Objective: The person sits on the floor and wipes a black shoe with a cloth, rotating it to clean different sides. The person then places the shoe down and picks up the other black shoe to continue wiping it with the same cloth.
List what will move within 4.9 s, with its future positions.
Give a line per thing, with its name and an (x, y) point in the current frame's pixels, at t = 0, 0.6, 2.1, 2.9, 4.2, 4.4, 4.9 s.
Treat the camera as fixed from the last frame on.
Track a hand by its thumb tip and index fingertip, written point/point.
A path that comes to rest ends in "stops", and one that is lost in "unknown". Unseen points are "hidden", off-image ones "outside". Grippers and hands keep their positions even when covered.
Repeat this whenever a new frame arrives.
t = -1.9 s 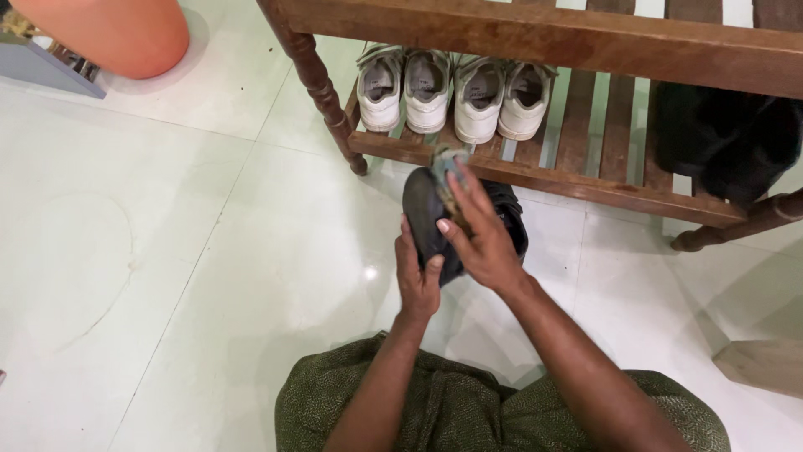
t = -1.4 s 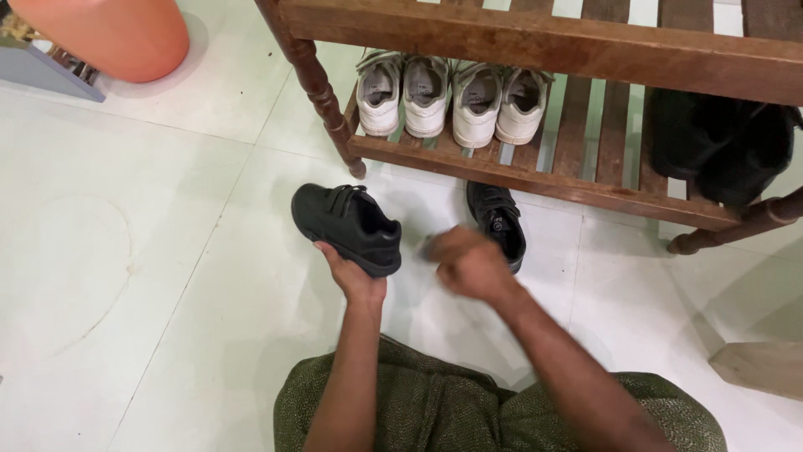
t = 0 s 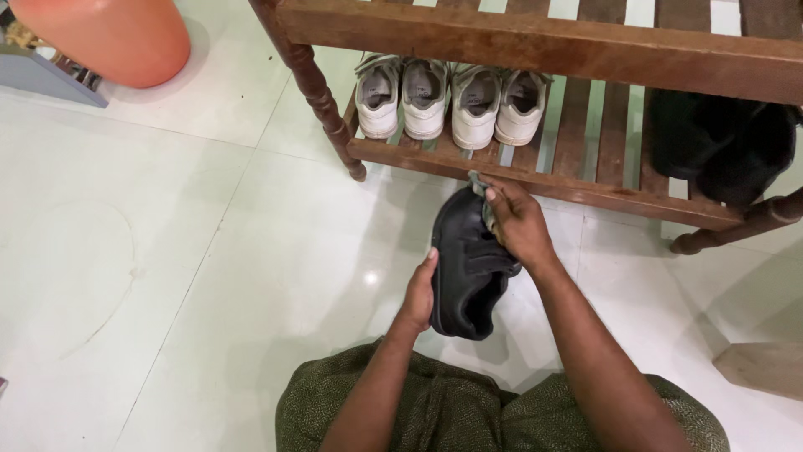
black strap shoe: (469, 264) (379, 219) (403, 219) (453, 238) (478, 269) (467, 258) (379, 216)
blue-green and tan cloth: (484, 201) (444, 275) (471, 213) (471, 195) (502, 207) (498, 207) (436, 280)
left hand: (431, 248)/(459, 247) (385, 233)/(354, 225) (378, 229)/(399, 212) (435, 243)/(426, 221) (451, 256)/(468, 253) (430, 250)/(458, 249) (387, 236)/(354, 224)
right hand: (487, 194)/(480, 181) (443, 254)/(434, 251) (482, 212)/(476, 191) (468, 204)/(476, 171) (508, 190)/(497, 179) (499, 188)/(491, 178) (448, 258)/(433, 249)

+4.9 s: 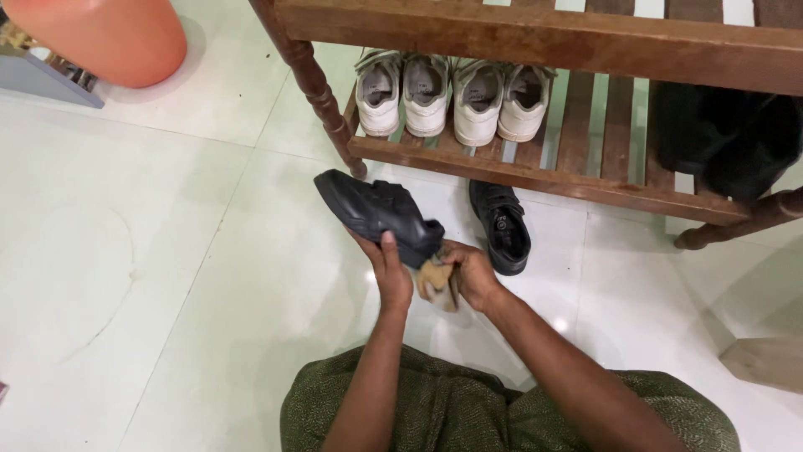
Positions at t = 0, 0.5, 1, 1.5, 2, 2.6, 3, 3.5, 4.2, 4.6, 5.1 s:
black strap shoe: (379, 215) (418, 215) (401, 207) (451, 257) (441, 245) (379, 218) (443, 227) (393, 224) (473, 290) (408, 242) (421, 214)
blue-green and tan cloth: (437, 279) (470, 199) (424, 248) (463, 214) (471, 208) (458, 265) (463, 189) (432, 262) (504, 213) (459, 233) (494, 193)
left hand: (387, 234)/(353, 223) (441, 248)/(386, 216) (403, 232)/(380, 210) (420, 241)/(449, 236) (412, 242)/(456, 238) (390, 233)/(362, 218) (446, 252)/(414, 217) (366, 231)/(390, 213) (448, 256)/(482, 264) (383, 253)/(402, 233) (446, 247)/(398, 221)
right hand: (448, 257)/(433, 247) (477, 203)/(483, 166) (450, 261)/(426, 246) (472, 213)/(461, 185) (480, 207)/(468, 190) (458, 242)/(440, 249) (470, 208)/(471, 172) (460, 273)/(437, 263) (516, 220)/(507, 214) (467, 254)/(458, 249) (496, 197)/(491, 178)

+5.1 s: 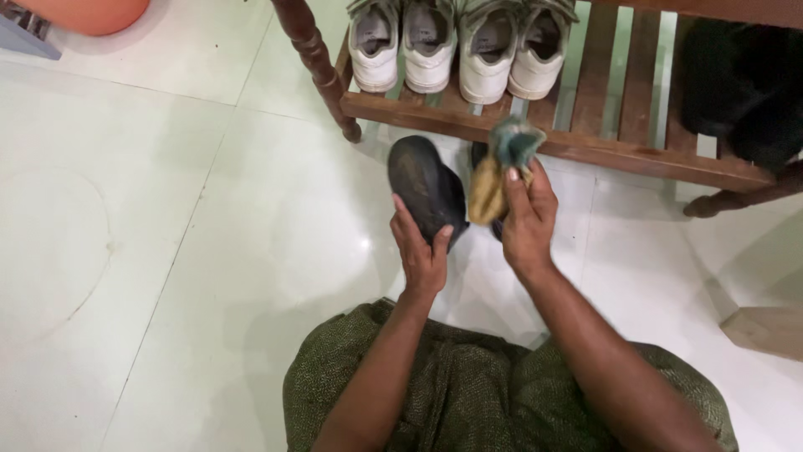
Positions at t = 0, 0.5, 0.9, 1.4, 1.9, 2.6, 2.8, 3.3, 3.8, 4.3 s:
black strap shoe: (425, 192) (394, 200) (408, 214) (391, 219) stops
black strap shoe: (481, 158) (481, 158) (481, 158) (504, 185) (443, 233) (496, 256) (473, 234) (440, 211) (468, 253) (419, 213)
blue-green and tan cloth: (504, 166) (426, 233) (448, 239) (500, 204) (491, 255) (506, 173) (491, 195) (495, 238) (452, 196) (510, 193)
left hand: (448, 225)/(396, 196) (372, 212)/(379, 193) (379, 215)/(398, 209) (422, 219)/(379, 196) (446, 225)/(437, 202) (474, 245)/(472, 209) (440, 225)/(458, 205) (426, 209)/(389, 184) (454, 225)/(433, 192) (384, 206)/(414, 193)
right hand: (507, 171)/(501, 149) (452, 253)/(429, 236) (460, 240)/(449, 221) (493, 250)/(505, 204) (473, 254)/(483, 247) (516, 162)/(499, 167) (496, 196)/(476, 193) (503, 232)/(485, 234) (471, 226)/(457, 186) (525, 195)/(520, 170)

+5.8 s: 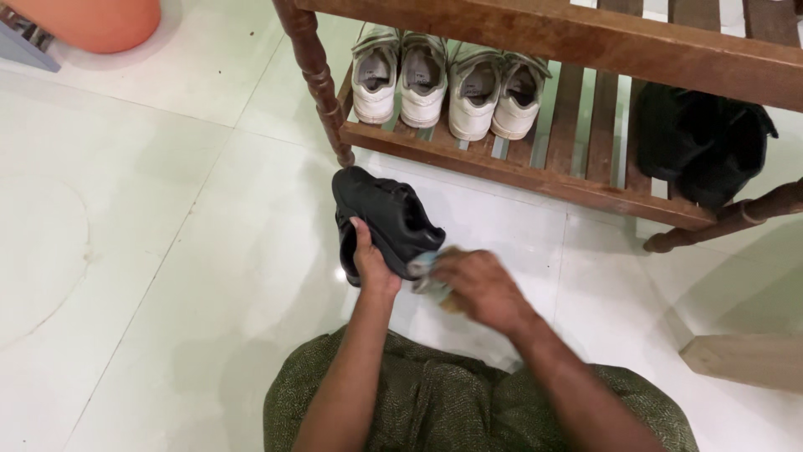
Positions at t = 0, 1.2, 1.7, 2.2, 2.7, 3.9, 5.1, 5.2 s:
black strap shoe: (388, 222) (423, 211) (418, 226) (468, 251) (380, 222) (465, 273) (466, 257) (455, 248)
blue-green and tan cloth: (433, 276) (464, 259) (435, 218) (505, 239) (438, 288) (487, 207) (503, 224) (493, 242)
left hand: (353, 222)/(379, 205) (441, 237)/(408, 209) (420, 237)/(402, 212) (438, 242)/(451, 222) (368, 226)/(338, 213) (440, 243)/(469, 248) (438, 242)/(452, 234) (424, 238)/(441, 229)
right hand: (442, 298)/(431, 280) (483, 242)/(461, 246) (437, 250)/(430, 220) (491, 226)/(476, 212) (448, 267)/(437, 270) (501, 203)/(493, 180) (496, 193)/(476, 191) (488, 207)/(469, 211)

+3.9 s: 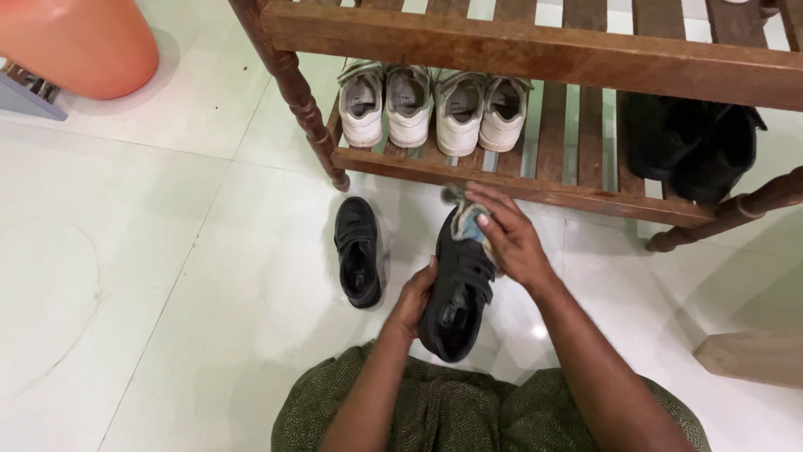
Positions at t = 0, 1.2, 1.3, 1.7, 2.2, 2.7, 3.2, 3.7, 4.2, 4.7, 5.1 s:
black strap shoe: (458, 286) (457, 269) (447, 262) (398, 244) (415, 236) (392, 236) (469, 295) (404, 249) (415, 234) (400, 244) (439, 264)
blue-green and tan cloth: (469, 221) (490, 234) (483, 253) (454, 271) (460, 211) (419, 273) (491, 251) (452, 275) (461, 248) (424, 247) (453, 244)
left hand: (430, 258)/(460, 261) (428, 258)/(442, 248) (415, 255)/(431, 245) (383, 256)/(353, 235) (419, 254)/(373, 231) (373, 249)/(368, 232) (444, 268)/(459, 263) (380, 252)/(363, 235) (439, 263)/(379, 231) (401, 255)/(386, 234) (441, 269)/(421, 230)
right hand: (482, 215)/(472, 194) (480, 205)/(461, 204) (474, 219)/(457, 224) (470, 261)/(445, 253) (455, 231)/(465, 196) (434, 309)/(413, 294) (487, 236)/(470, 209) (456, 267)/(437, 267) (483, 240)/(473, 213) (423, 286)/(411, 249) (458, 228)/(461, 195)

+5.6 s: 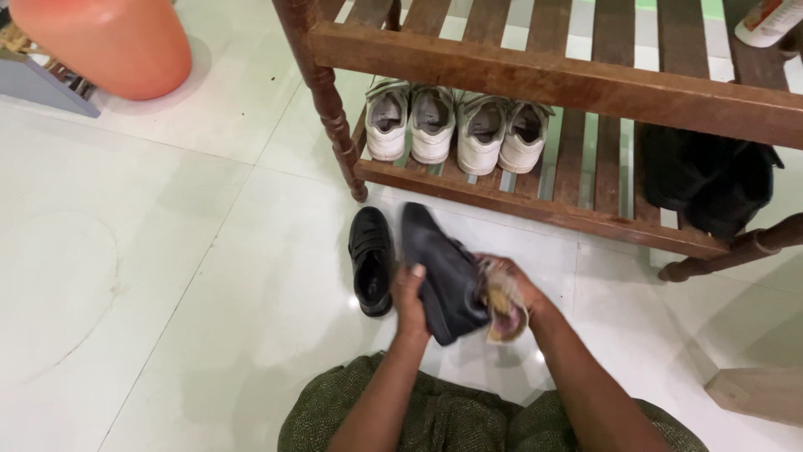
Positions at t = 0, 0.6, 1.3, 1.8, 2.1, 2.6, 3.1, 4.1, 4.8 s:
black strap shoe: (443, 272) (410, 255) (432, 269) (472, 295) (442, 272) (390, 253) (425, 261) (455, 282) (406, 253)
blue-green and tan cloth: (502, 303) (456, 308) (440, 256) (490, 229) (459, 242) (453, 296) (437, 245) (487, 227) (450, 302)
left hand: (422, 268)/(418, 248) (431, 265)/(379, 249) (424, 262)/(411, 236) (458, 283)/(449, 252) (416, 266)/(426, 245) (378, 259)/(349, 248) (433, 269)/(398, 238) (426, 265)/(455, 264) (412, 260)/(362, 243)
right hand: (476, 262)/(459, 258) (453, 295)/(449, 291) (457, 274)/(440, 237) (496, 239)/(494, 208) (458, 269)/(448, 248) (459, 286)/(444, 278) (453, 263)/(451, 226) (487, 240)/(485, 220) (462, 284)/(452, 290)

